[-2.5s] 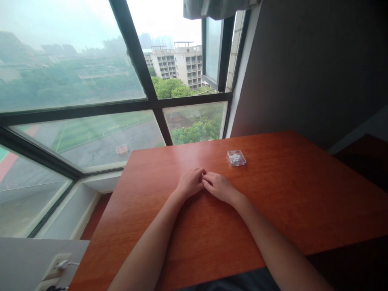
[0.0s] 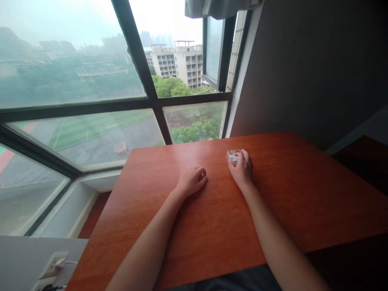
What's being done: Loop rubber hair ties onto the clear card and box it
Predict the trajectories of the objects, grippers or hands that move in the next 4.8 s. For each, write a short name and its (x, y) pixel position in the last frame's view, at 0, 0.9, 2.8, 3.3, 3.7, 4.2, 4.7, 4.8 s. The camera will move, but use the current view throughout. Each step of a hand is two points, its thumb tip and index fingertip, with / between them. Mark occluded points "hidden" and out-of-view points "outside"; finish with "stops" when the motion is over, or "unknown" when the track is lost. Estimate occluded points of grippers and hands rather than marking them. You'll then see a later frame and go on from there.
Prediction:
clear plastic box base: (235, 158) (210, 169) (206, 172) (205, 172) (204, 173) (168, 168) (168, 171) (167, 171)
clear square lid with white label: (235, 155) (210, 166) (208, 169) (209, 169) (211, 168) (208, 164) stops
bunch of colorful rubber hair ties: hidden hidden hidden hidden (204, 174) (168, 167) (172, 178) (172, 177)
left hand: (206, 178)/(205, 178) (206, 178)/(204, 162) (211, 180)/(209, 164) (210, 181)/(208, 164) (210, 184)/(206, 164) (170, 177)/(174, 157) (166, 179)/(174, 162) (165, 178)/(172, 161)
right hand: (230, 160)/(233, 155) (210, 174)/(215, 171) (206, 175)/(211, 163) (207, 174)/(211, 163) (209, 171)/(211, 163) stops

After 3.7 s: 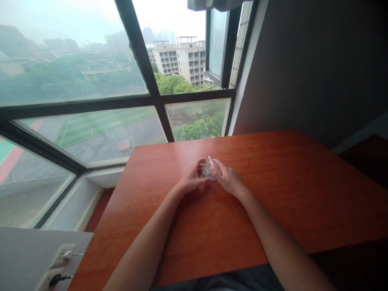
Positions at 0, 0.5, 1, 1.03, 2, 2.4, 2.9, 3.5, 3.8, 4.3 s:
clear plastic box base: (206, 171) (170, 165) (170, 169) (169, 168) (165, 166) (184, 164) (187, 162) (185, 160) stops
clear square lid with white label: (213, 166) (211, 162) (211, 162) (210, 162) (210, 164) (213, 161) (208, 170) (207, 170) (201, 168) (193, 167)
bunch of colorful rubber hair ties: (206, 172) (170, 165) (174, 175) (174, 175) (174, 175) (174, 175) (174, 174) (174, 173) (175, 173) (176, 178)
left hand: (211, 181)/(208, 162) (172, 175)/(176, 154) (168, 176)/(176, 160) (167, 176)/(174, 159) (165, 174)/(172, 154) (186, 172)/(183, 154) (189, 168)/(181, 154) (181, 176)/(175, 166) (177, 175)/(176, 171) (179, 165)/(181, 159)
right hand: (211, 168)/(213, 161) (211, 168)/(212, 161) (211, 168)/(211, 161) (211, 168)/(211, 161) (209, 169)/(211, 161) (213, 165)/(210, 167) (214, 170)/(213, 173) (215, 169)/(213, 167) (211, 174)/(208, 169) (205, 180)/(198, 177)

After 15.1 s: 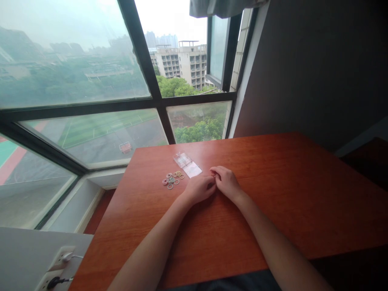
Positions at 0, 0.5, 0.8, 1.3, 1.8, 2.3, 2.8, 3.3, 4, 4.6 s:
clear plastic box base: (182, 161) (182, 161) (182, 161) (182, 161) (182, 161) (182, 161) (182, 161) (185, 162) (194, 162) (207, 164)
clear square lid with white label: (193, 170) (193, 170) (193, 170) (193, 170) (193, 170) (193, 170) (193, 170) (194, 172) (199, 178) (212, 183)
bunch of colorful rubber hair ties: (173, 179) (173, 179) (173, 179) (173, 179) (173, 179) (173, 179) (173, 179) (177, 182) (188, 182) (198, 190)
left hand: (214, 186)/(213, 188) (214, 186)/(212, 188) (214, 186)/(213, 188) (214, 186)/(213, 187) (214, 186)/(212, 188) (214, 186)/(212, 188) (183, 164)/(183, 161) (182, 168)/(183, 166) (191, 169)/(192, 170) (204, 174)/(205, 172)

